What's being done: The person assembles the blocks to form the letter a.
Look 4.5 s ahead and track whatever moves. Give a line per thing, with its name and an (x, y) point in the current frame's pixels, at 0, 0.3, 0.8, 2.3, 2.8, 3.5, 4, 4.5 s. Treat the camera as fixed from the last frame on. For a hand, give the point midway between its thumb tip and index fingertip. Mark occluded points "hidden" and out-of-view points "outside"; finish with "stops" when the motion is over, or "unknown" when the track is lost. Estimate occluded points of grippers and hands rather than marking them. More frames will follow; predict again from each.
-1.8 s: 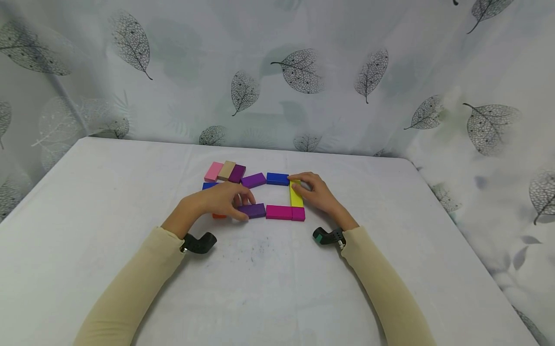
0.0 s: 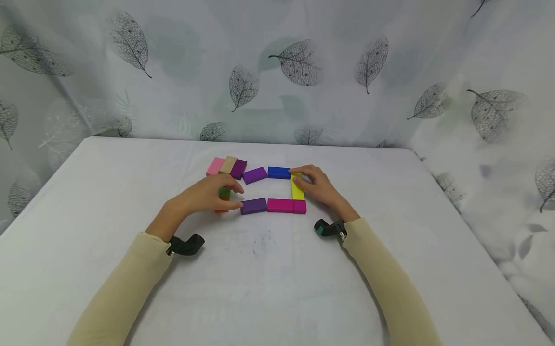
green block: (224, 193) (224, 193) (217, 193) (213, 194) (218, 194) (221, 200) (224, 211) (224, 222)
left hand: (243, 199) (234, 198) (221, 195) (215, 197) (219, 197) (223, 204) (225, 214) (225, 225)

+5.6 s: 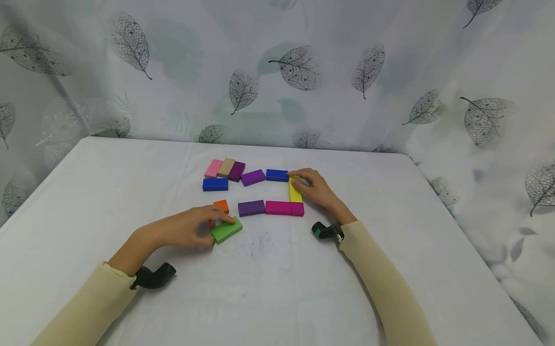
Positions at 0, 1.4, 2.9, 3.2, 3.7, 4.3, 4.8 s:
left hand: (225, 232) (231, 236) (228, 222) (227, 208) (225, 192) (221, 190) (219, 188)

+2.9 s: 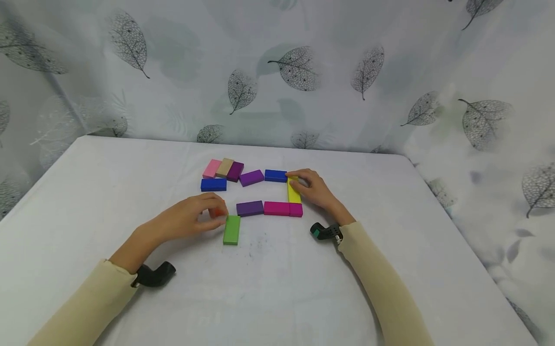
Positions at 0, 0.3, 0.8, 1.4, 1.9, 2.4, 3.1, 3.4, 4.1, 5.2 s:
blue block: (213, 185) (213, 185) (215, 186) (215, 187) (215, 186) (219, 188) (229, 190) (233, 193) (242, 208) (250, 235)
left hand: (226, 223) (226, 209) (224, 193) (220, 190) (217, 188) (221, 190) (230, 194) (235, 197) (243, 211) (251, 239)

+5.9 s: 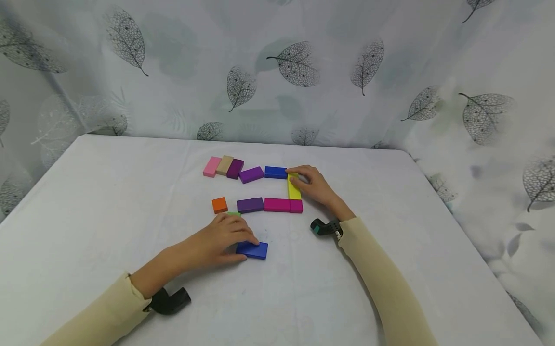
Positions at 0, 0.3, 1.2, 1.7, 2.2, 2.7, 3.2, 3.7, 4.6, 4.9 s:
left hand: (253, 253) (252, 254) (253, 254) (254, 243) (252, 226) (243, 199) (236, 183) (223, 169) (218, 168) (217, 172)

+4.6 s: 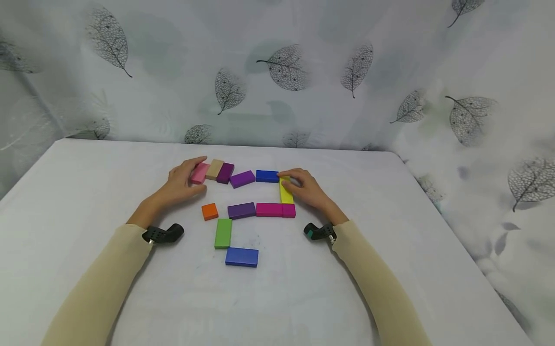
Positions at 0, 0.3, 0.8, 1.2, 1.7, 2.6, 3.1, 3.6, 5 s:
light pink block: (199, 173) (197, 175) (197, 176) (199, 177) (199, 175) (204, 172) (218, 174) (231, 181) (279, 219)
left hand: (207, 172) (206, 176) (202, 178) (203, 178) (203, 177) (208, 173) (221, 179) (236, 185) (280, 223)

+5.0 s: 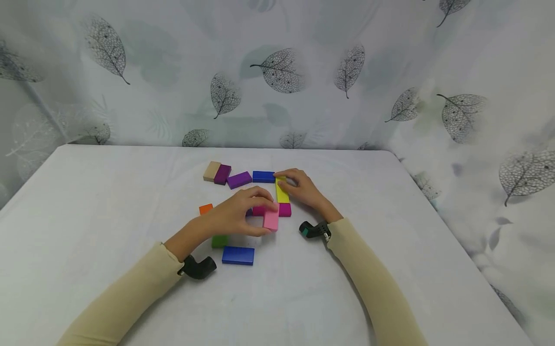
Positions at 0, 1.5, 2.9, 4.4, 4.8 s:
light pink block: (271, 217) (283, 232) (289, 227) stops
left hand: (275, 222) (285, 238) (285, 232) (251, 194) (236, 182)

